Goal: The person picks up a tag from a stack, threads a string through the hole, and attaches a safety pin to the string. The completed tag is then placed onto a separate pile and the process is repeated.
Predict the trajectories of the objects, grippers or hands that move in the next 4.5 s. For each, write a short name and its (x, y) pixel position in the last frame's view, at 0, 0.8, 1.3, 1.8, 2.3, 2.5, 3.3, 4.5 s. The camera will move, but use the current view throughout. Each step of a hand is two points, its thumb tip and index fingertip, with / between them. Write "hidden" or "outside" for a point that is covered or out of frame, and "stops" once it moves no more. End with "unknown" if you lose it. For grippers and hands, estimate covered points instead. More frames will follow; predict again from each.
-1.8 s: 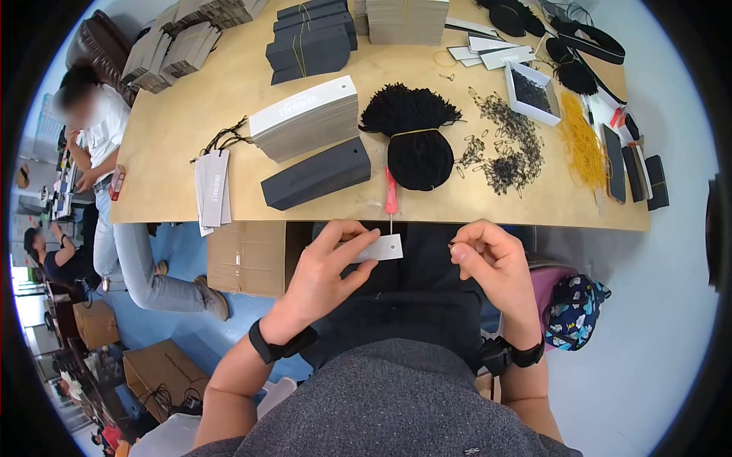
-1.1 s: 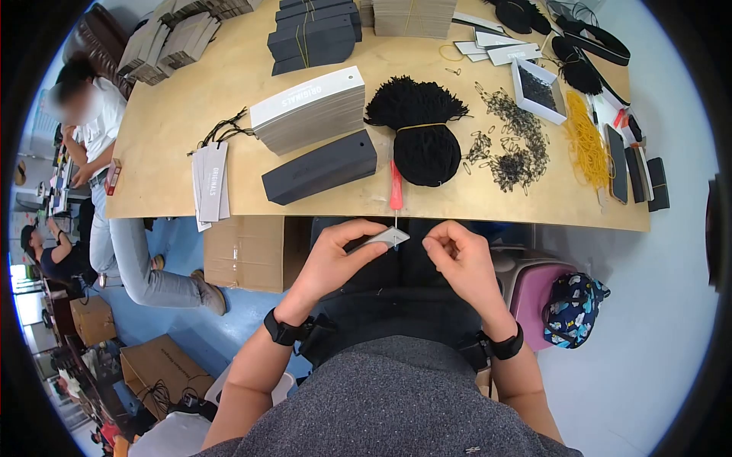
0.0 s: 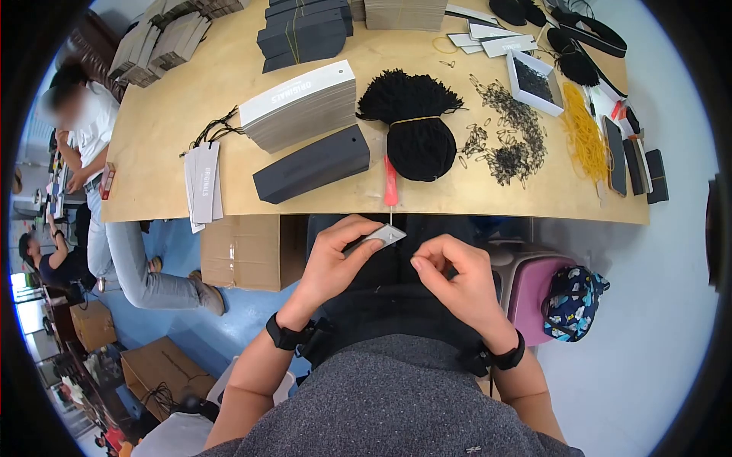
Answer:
light grey paper hang tag: (379, 238) (366, 277) (360, 268) (365, 267) (359, 298) (300, 305) (209, 180) (209, 180)
black string loop with pin: (404, 251) (395, 279) (395, 265) (385, 282) (412, 263) (339, 294) (222, 117) (222, 117)
left hand: (379, 244)/(383, 231) (370, 283)/(381, 267) (361, 276)/(372, 262) (367, 272)/(379, 255) (346, 301)/(372, 275) (288, 300)/(303, 269) (197, 192)/(186, 170) (394, 229)/(405, 229)
right hand: (416, 262)/(421, 258) (411, 268)/(408, 245) (414, 249)/(407, 263) (382, 284)/(382, 272) (455, 236)/(452, 246) (421, 256)/(402, 249) (438, 188)/(444, 175) (421, 242)/(428, 223)

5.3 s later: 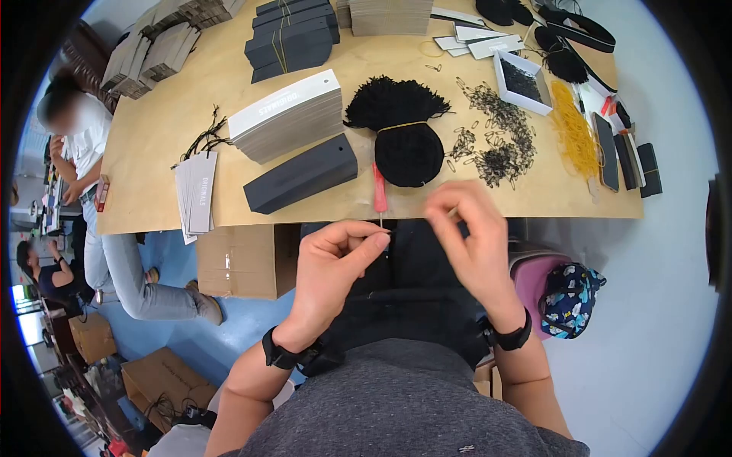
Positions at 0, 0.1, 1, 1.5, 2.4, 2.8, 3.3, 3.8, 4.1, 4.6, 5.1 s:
small black safety pin: hidden hidden (399, 231) (389, 227) (400, 228) (387, 239) (391, 245) (389, 236) (399, 243) (399, 248) (390, 244)
left hand: (385, 240)/(385, 233) (379, 236)/(378, 231) (370, 232)/(371, 228) (372, 231)/(373, 225) (362, 242)/(369, 237) (360, 241)/(373, 232) (382, 253)/(383, 243) (370, 247)/(380, 229) (390, 254)/(394, 239) (388, 251)/(391, 238) (378, 244)/(388, 243)
right hand: (430, 216)/(434, 206) (459, 185)/(465, 175) (405, 222)/(395, 240) (397, 234)/(401, 222) (411, 231)/(420, 225) (404, 238)/(412, 235) (402, 253)/(410, 248) (399, 242)/(407, 238) (404, 251)/(413, 245) (405, 254)/(415, 247) (402, 255)/(404, 242)

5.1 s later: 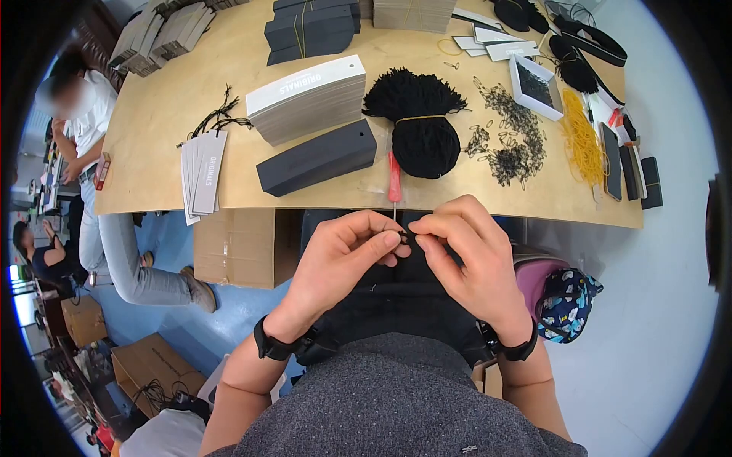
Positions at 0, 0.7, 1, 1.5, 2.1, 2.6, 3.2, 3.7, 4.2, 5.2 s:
small black safety pin: (407, 233) (402, 242) (425, 229) (410, 247) (416, 235) (403, 238) (396, 242) (397, 235) (397, 232) (427, 235)
left hand: (395, 232)/(403, 233) (388, 240)/(395, 242) (379, 243)/(389, 237) (398, 255)/(403, 240) (380, 237)/(392, 227) (399, 246)/(400, 235) (392, 244)/(400, 247) (386, 245)/(387, 238) (388, 242)/(391, 237) (388, 242)/(394, 240)
right hand: (418, 245)/(422, 231) (418, 249)/(422, 238) (434, 234)/(439, 225) (421, 254)/(432, 249) (427, 239)/(437, 235) (414, 243)/(432, 235) (413, 253)/(407, 237) (409, 240)/(411, 232) (407, 245)/(414, 235) (432, 241)/(440, 233)

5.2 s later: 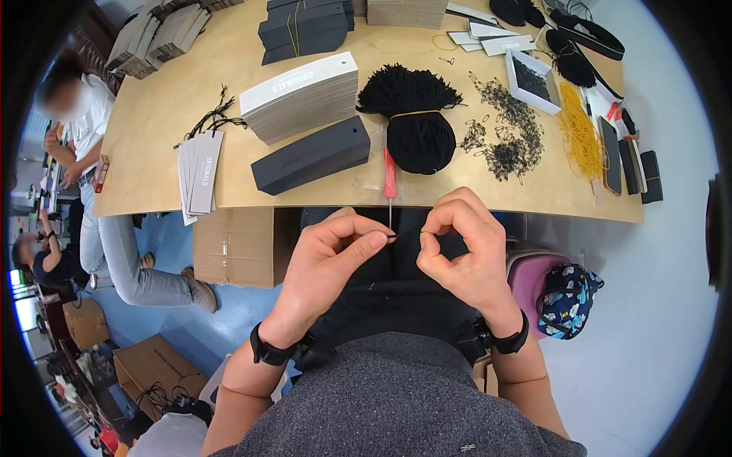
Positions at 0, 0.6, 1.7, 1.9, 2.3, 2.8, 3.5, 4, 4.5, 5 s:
black string loop: (401, 235) (386, 240) (396, 243) (397, 248) (430, 243) (400, 242) (387, 238) (396, 268) (382, 265) (372, 265)
light grey paper hang tag: (297, 80) (297, 80) (332, 137) (330, 137) (353, 204) (375, 239) (375, 235) (370, 263) (362, 269) (353, 251)
left hand: (383, 238)/(390, 236) (375, 232)/(378, 226) (328, 155)/(319, 123) (327, 152)/(319, 123) (342, 223)/(344, 183) (374, 253)/(378, 222) (383, 244)/(384, 233) (377, 268)/(384, 257) (367, 274)/(379, 259) (358, 257)/(365, 238)
right hand: (428, 237)/(435, 229) (393, 256)/(389, 193) (406, 251)/(412, 246) (408, 255)/(414, 250) (438, 248)/(442, 242) (416, 255)/(421, 249) (404, 253)/(410, 246) (403, 273)/(407, 265) (395, 248)/(392, 242) (384, 274)/(384, 252)

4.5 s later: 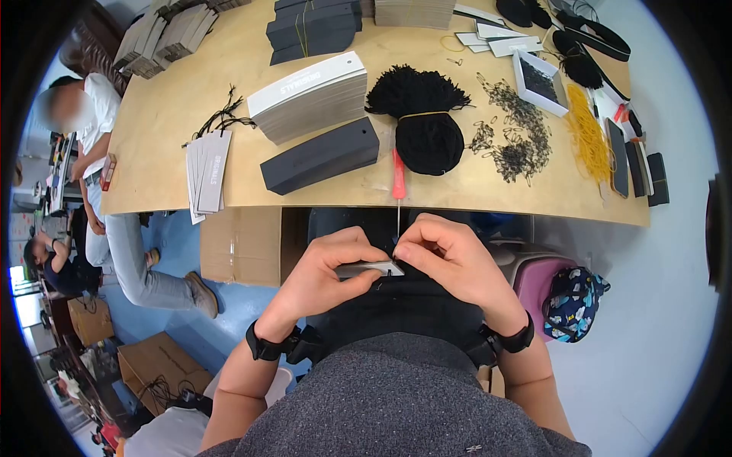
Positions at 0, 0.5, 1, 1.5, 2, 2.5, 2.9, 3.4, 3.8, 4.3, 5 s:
black string loop: (390, 266) (380, 266) (425, 241) (290, 201) (254, 151) (233, 120) stops
light grey paper hang tag: (369, 270) (361, 251) (362, 268) (255, 238) (217, 158) (224, 176) stops
black string loop: hidden hidden hidden hidden hidden hidden (431, 139) (423, 199) (414, 219) (417, 234) (402, 247)
left hand: (374, 275)/(387, 260) (365, 258)/(373, 239) (369, 272)/(379, 245) (246, 245)/(240, 196) (207, 170)/(203, 141) (351, 245)/(369, 237) (409, 241)/(428, 226) (411, 198)/(435, 205) (406, 198)/(425, 200) (409, 234)/(419, 234) (397, 246)/(396, 245)
right hand: (403, 249)/(400, 243) (392, 275)/(392, 253) (474, 223)/(476, 232) (453, 265)/(430, 260) (447, 252)/(443, 246) (434, 157)/(444, 152) (431, 141)/(442, 144) (414, 239)/(428, 239) (379, 314)/(398, 306) (428, 239)/(428, 217) (434, 233)/(437, 226)

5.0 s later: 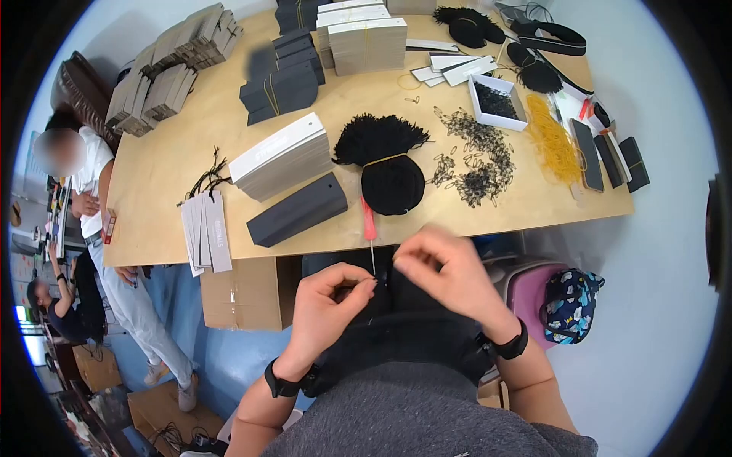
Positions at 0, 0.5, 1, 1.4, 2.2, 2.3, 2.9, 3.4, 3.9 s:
black string loop: (376, 282) (365, 281) (354, 284) (339, 283) (347, 284) (346, 285) (347, 289) (342, 287) (347, 299)
small black safety pin: hidden hidden hidden hidden (350, 287) (349, 287) (348, 289) (344, 289) (350, 303)
left hand: (371, 282)/(371, 281) (358, 288)/(361, 286) (348, 292)/(352, 287) (330, 285)/(334, 282) (340, 287)/(345, 281) (337, 289)/(342, 282) (340, 296)/(348, 287) (334, 294)/(337, 280) (340, 311)/(338, 298)
right hand: (402, 267)/(404, 260) (441, 186)/(440, 181) (463, 165)/(464, 166) (383, 267)/(381, 258) (357, 279)/(366, 274) (354, 282)/(363, 276) (356, 293)/(354, 290) (351, 300)/(350, 301) (348, 304)/(352, 295)

